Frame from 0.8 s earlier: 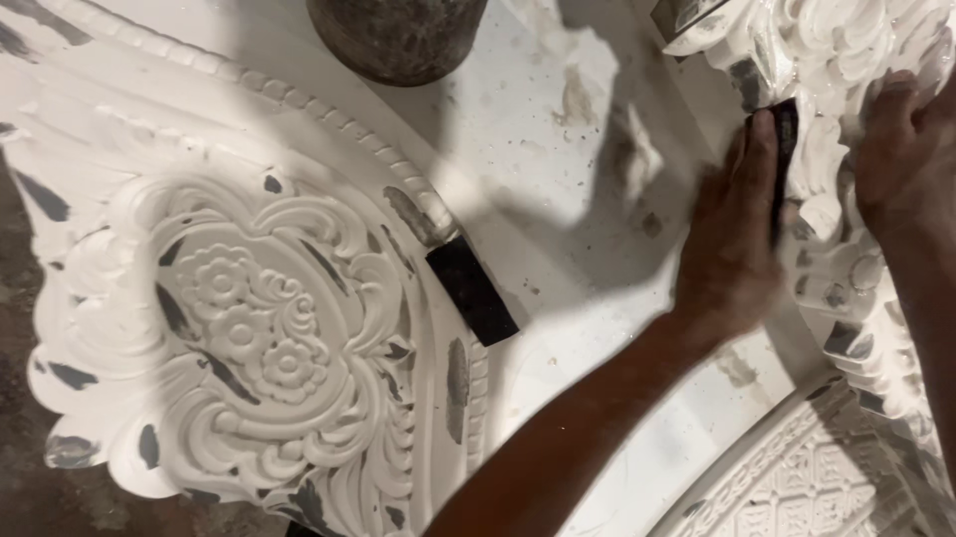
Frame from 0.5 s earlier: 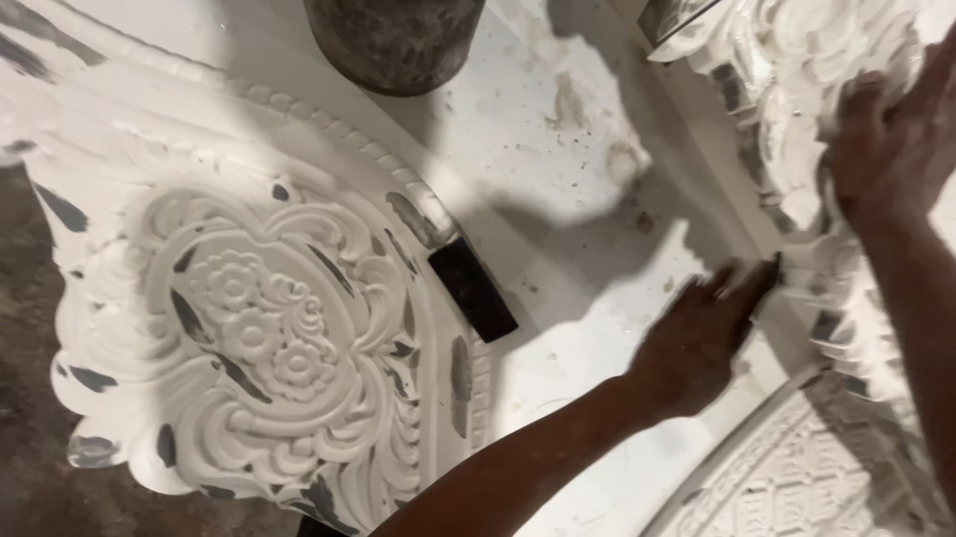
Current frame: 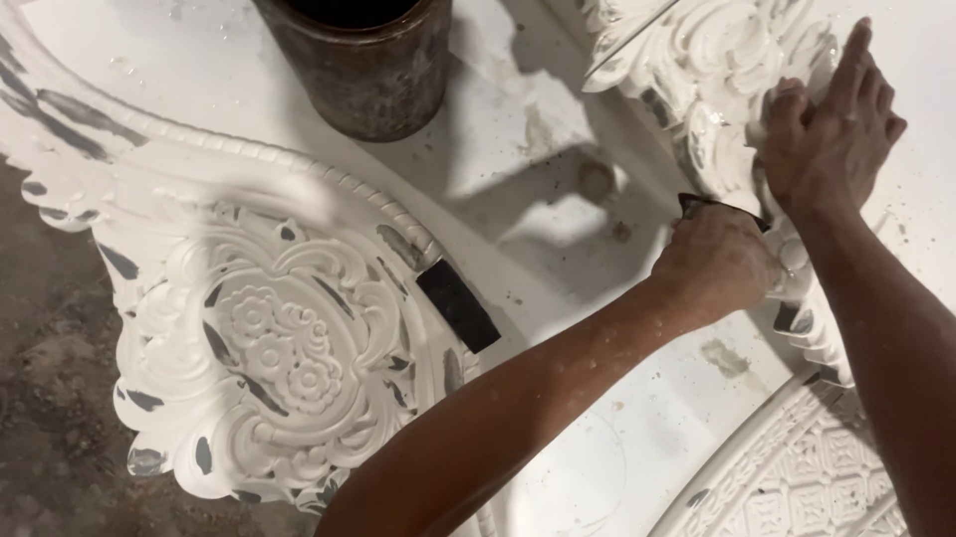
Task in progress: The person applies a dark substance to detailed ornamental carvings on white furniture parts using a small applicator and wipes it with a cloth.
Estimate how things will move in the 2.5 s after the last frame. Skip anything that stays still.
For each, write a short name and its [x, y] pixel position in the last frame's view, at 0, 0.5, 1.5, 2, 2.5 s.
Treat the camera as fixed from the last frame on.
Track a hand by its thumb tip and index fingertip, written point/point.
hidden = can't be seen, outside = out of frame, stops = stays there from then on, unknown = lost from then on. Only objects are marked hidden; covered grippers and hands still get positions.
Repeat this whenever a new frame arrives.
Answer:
dark folded sandpaper piece: [720, 209] [648, 175] [727, 228] [641, 277] [699, 243]
left hand: [766, 249]/[741, 249] [679, 227]/[657, 235] [715, 54]/[759, 7] unknown
right hand: [799, 103]/[874, 35] [798, 95]/[877, 35] [694, 234]/[759, 216] [602, 258]/[665, 244] [650, 219]/[703, 245]

